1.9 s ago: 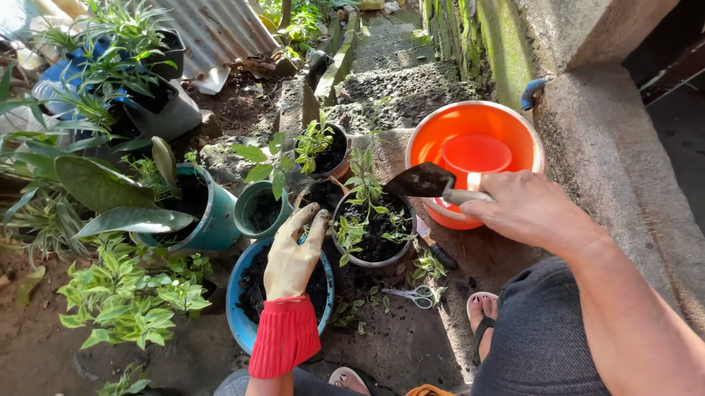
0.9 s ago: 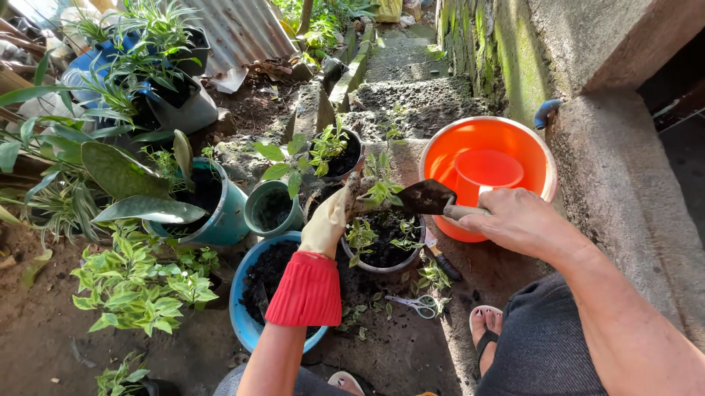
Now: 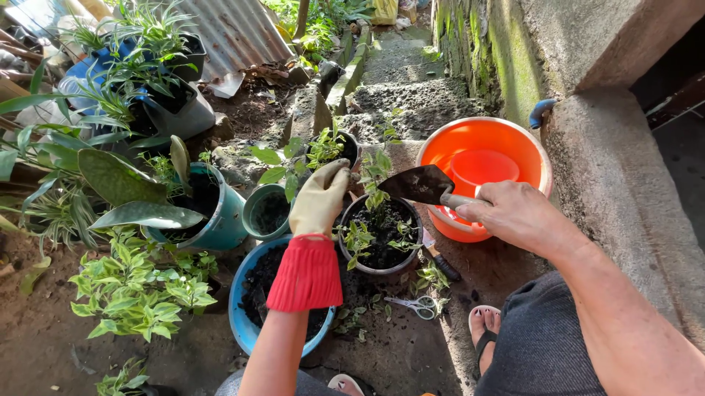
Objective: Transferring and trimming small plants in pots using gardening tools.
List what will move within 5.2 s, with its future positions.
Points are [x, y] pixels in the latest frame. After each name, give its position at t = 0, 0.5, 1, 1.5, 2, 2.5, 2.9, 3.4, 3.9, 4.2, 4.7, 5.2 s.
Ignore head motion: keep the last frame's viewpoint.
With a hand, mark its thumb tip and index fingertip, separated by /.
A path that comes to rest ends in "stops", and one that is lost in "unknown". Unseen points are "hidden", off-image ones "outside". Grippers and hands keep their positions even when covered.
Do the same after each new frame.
metal trowel with wooden handle: [441, 188] [440, 189] [440, 185] [434, 176] [426, 162] [450, 127] [444, 123] [425, 137] [418, 144] [419, 149] [417, 152] [400, 160]
left hand: [346, 172]/[342, 161] [376, 180]/[365, 156] [351, 188]/[345, 177] [354, 199]/[349, 182] [358, 193]/[351, 178] [331, 188]/[333, 175] [307, 209]/[311, 200] [297, 226]/[305, 215] [300, 225]/[309, 217] [301, 225]/[309, 216] [280, 225]/[287, 214] [291, 228]/[299, 219]
right hand: [466, 211]/[486, 220] [465, 212]/[489, 223] [466, 213]/[487, 217] [462, 213]/[460, 205] [458, 196]/[473, 202] [478, 169]/[492, 190] [474, 166]/[483, 183] [461, 175]/[472, 194] [454, 181]/[464, 199] [453, 188]/[459, 199] [454, 195]/[464, 203] [437, 199]/[447, 212]

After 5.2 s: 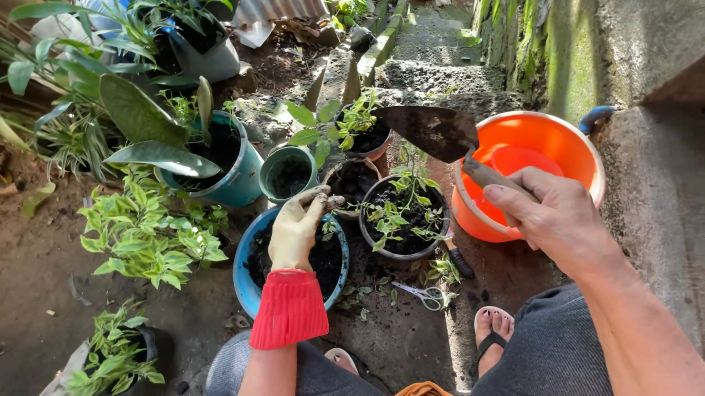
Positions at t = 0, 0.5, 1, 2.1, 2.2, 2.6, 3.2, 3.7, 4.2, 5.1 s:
metal trowel with wooden handle: [457, 143] [427, 161] [430, 166] [424, 165] [423, 165] [422, 159] [405, 172] stops
left hand: [319, 197]/[327, 189] [321, 200]/[327, 196] [344, 225]/[342, 228] [377, 233]/[377, 221] [380, 233]/[379, 226] [371, 238]/[367, 236] [292, 204]/[297, 201] [335, 221]/[336, 229] [268, 250]/[266, 234] [153, 262]/[150, 257]
right hand: [492, 191]/[498, 208] [473, 205]/[479, 223] [479, 212]/[480, 220] [459, 218]/[472, 225] [457, 217]/[471, 226] [460, 212]/[463, 225] [445, 218]/[450, 231] [445, 212]/[457, 225] [451, 208]/[464, 216] [447, 209]/[459, 217]

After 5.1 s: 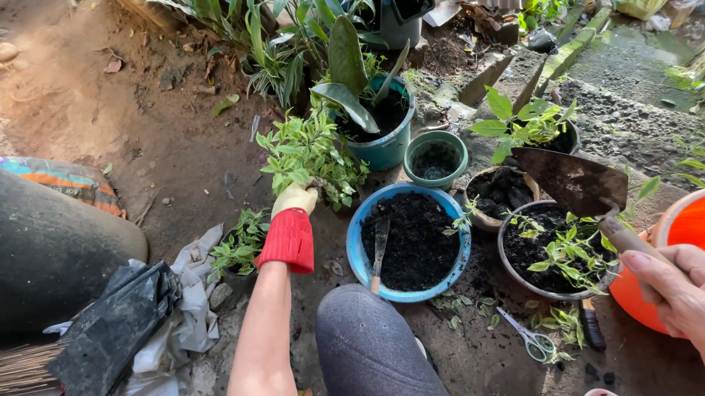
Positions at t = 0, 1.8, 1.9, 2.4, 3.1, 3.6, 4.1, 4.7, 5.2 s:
metal trowel with wooden handle: [599, 196] hidden [608, 186] [609, 189] [661, 194] outside outside outside [595, 218]
left hand: [310, 186]/[306, 181] [491, 212]/[482, 188] [506, 202]/[496, 176] [494, 196]/[491, 180] [451, 170]/[456, 159] [443, 172]/[449, 162] [434, 167]/[439, 158] [436, 168]/[442, 159] [441, 170]/[445, 160]

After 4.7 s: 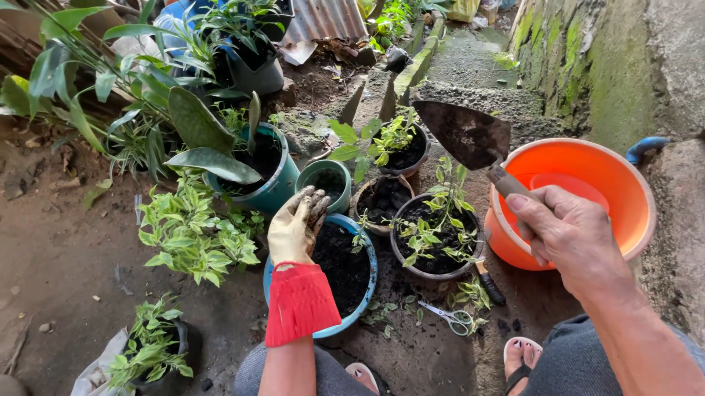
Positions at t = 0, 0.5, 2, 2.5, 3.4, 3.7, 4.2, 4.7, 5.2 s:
metal trowel with wooden handle: [487, 145] [394, 216] [341, 291] [343, 305] stops
small scissors with pale handles: [449, 317] [449, 317] [449, 317] [449, 317] [433, 315] [435, 324] [442, 341] [417, 319] [390, 172]
left hand: [306, 199]/[311, 188] [309, 199]/[313, 188] [290, 198]/[295, 185] [298, 201]/[303, 189] [303, 204]/[308, 191] [305, 205]/[310, 192] [306, 199]/[311, 185] [307, 202]/[312, 190] [304, 198]/[309, 184]
right hand: [518, 198]/[520, 219] [461, 253]/[472, 249] [393, 322]/[395, 306] [472, 325]/[470, 318] [449, 325]/[450, 321] [446, 332]/[448, 327] [431, 330]/[451, 346] [414, 326]/[430, 336] [398, 172]/[402, 190]

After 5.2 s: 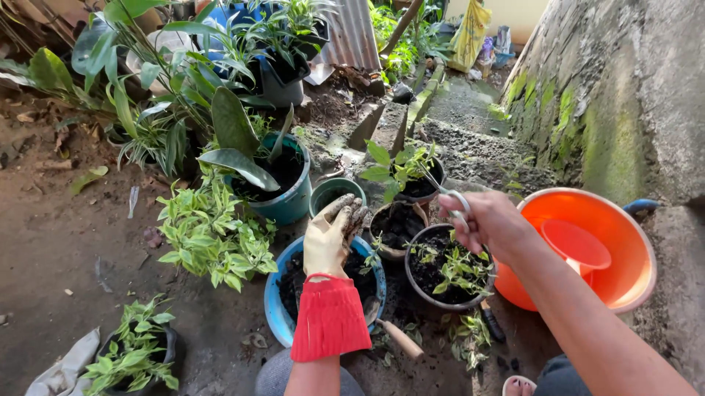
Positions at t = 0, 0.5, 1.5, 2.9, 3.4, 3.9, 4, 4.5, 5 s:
small scissors with pale handles: [446, 194] [412, 186] [403, 182] [407, 186] stops
left hand: [345, 208]/[349, 196] [349, 204]/[353, 193] [356, 208]/[359, 196] [365, 212]/[368, 201] stops
right hand: [448, 195]/[446, 213] [410, 184]/[415, 198] [402, 184]/[408, 195] [413, 186]/[416, 196] [410, 188]/[409, 204] [409, 188]/[411, 200] [408, 187]/[410, 200] [406, 192]/[411, 203] [408, 193]/[414, 204]

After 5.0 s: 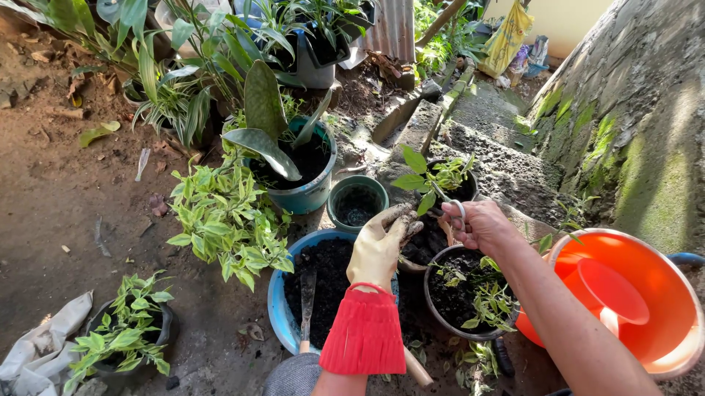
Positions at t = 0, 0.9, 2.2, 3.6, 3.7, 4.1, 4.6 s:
left hand: [405, 220]/[407, 209] [388, 217]/[394, 203] [396, 215]/[397, 204] [400, 223]/[404, 208] [399, 223]/[403, 208] [400, 222]/[402, 209] [395, 217]/[398, 205]
right hand: [446, 205]/[449, 217] [431, 269]/[399, 275] [461, 209]/[457, 222] [452, 215]/[452, 228] stops

